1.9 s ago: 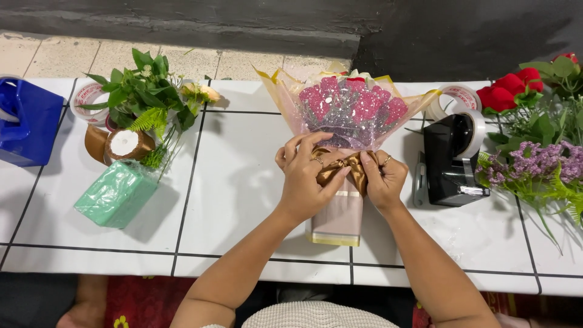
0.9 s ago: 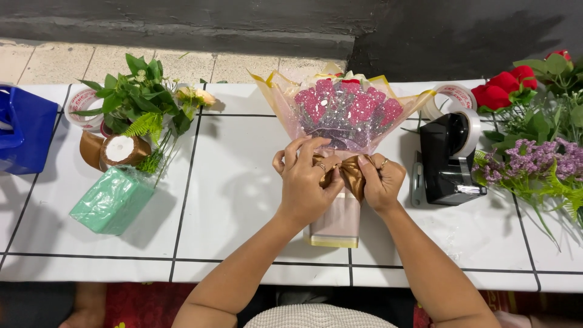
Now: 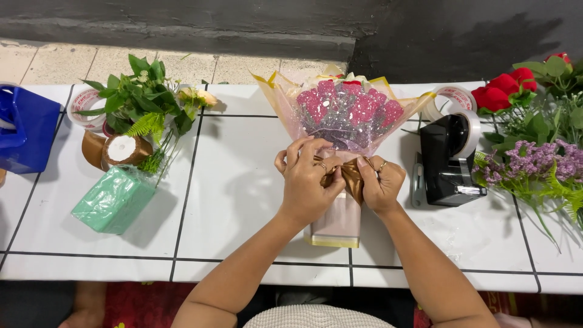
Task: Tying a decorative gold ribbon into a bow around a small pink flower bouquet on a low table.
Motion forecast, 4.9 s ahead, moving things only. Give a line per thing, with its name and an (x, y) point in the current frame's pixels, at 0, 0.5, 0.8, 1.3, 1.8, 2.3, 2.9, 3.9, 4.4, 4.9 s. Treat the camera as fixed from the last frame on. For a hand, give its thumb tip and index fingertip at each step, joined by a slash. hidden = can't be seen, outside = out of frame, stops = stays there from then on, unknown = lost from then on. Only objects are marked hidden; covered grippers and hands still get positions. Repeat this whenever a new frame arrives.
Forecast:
left hand: (339, 169)/(339, 167) (338, 171)/(340, 167) (341, 168)/(342, 167) (341, 168)/(341, 168) (339, 169)/(341, 168) (317, 151)/(310, 159) (327, 154)/(321, 171) (323, 153)/(317, 173) (318, 150)/(313, 171) (318, 149)/(314, 172)
right hand: (362, 157)/(368, 183) (375, 154)/(371, 177) (360, 154)/(367, 173) (362, 155)/(369, 177) (365, 157)/(369, 176) (358, 158)/(365, 178) stops

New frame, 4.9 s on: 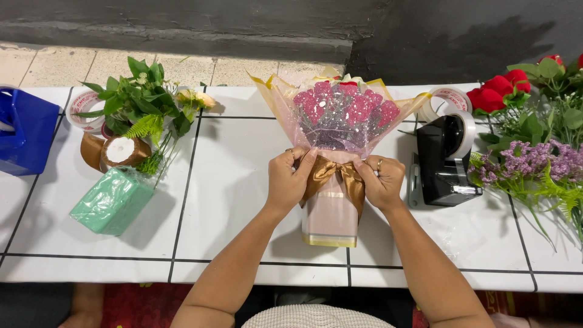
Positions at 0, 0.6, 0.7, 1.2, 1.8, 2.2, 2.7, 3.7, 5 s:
left hand: (316, 149)/(312, 172) (315, 148)/(309, 173) (317, 148)/(310, 172) (329, 164)/(320, 157) (341, 167)/(340, 162) (343, 170)/(341, 165) (336, 171)/(337, 167) (316, 151)/(307, 161) (310, 143)/(310, 161)
right hand: (358, 158)/(371, 185) (358, 157)/(374, 185) (358, 157)/(374, 185) (361, 155)/(369, 181) (359, 159)/(372, 184) (360, 160)/(372, 184) (360, 160)/(373, 185) (361, 151)/(367, 174) (355, 178)/(364, 173)

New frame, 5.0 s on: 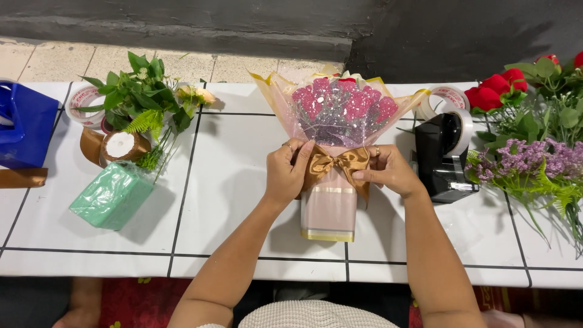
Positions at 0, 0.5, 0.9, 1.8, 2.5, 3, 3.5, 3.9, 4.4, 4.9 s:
left hand: (311, 139)/(311, 157) (311, 140)/(312, 157) (291, 134)/(298, 165) (339, 167)/(344, 160) (339, 165)/(339, 160) stops
right hand: (355, 176)/(363, 171) (363, 204)/(377, 196) (362, 210)/(378, 200) (363, 193)/(373, 187) (361, 192)/(375, 196) (364, 191)/(376, 196) (366, 191)/(380, 197) (368, 194)/(382, 200) (371, 196)/(381, 201) (370, 179)/(374, 176)

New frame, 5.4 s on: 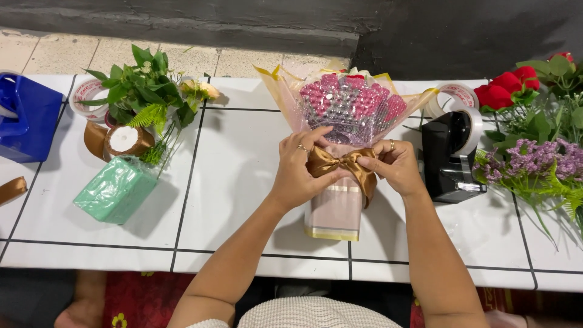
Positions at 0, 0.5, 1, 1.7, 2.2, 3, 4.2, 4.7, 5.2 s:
left hand: (348, 171)/(332, 130) (317, 157)/(314, 161) (316, 150)/(324, 153) (332, 169)/(333, 140) (334, 166)/(339, 149) (335, 157)/(335, 155) (328, 170)/(338, 144) (315, 170)/(330, 130) (309, 147)/(316, 136)
right hand: (361, 162)/(372, 164) (360, 164)/(372, 167) (361, 164)/(374, 167) (343, 172)/(341, 156) (346, 166)/(344, 166) (343, 170)/(341, 169) (332, 183)/(331, 161) (351, 165)/(352, 156) (370, 145)/(373, 166)

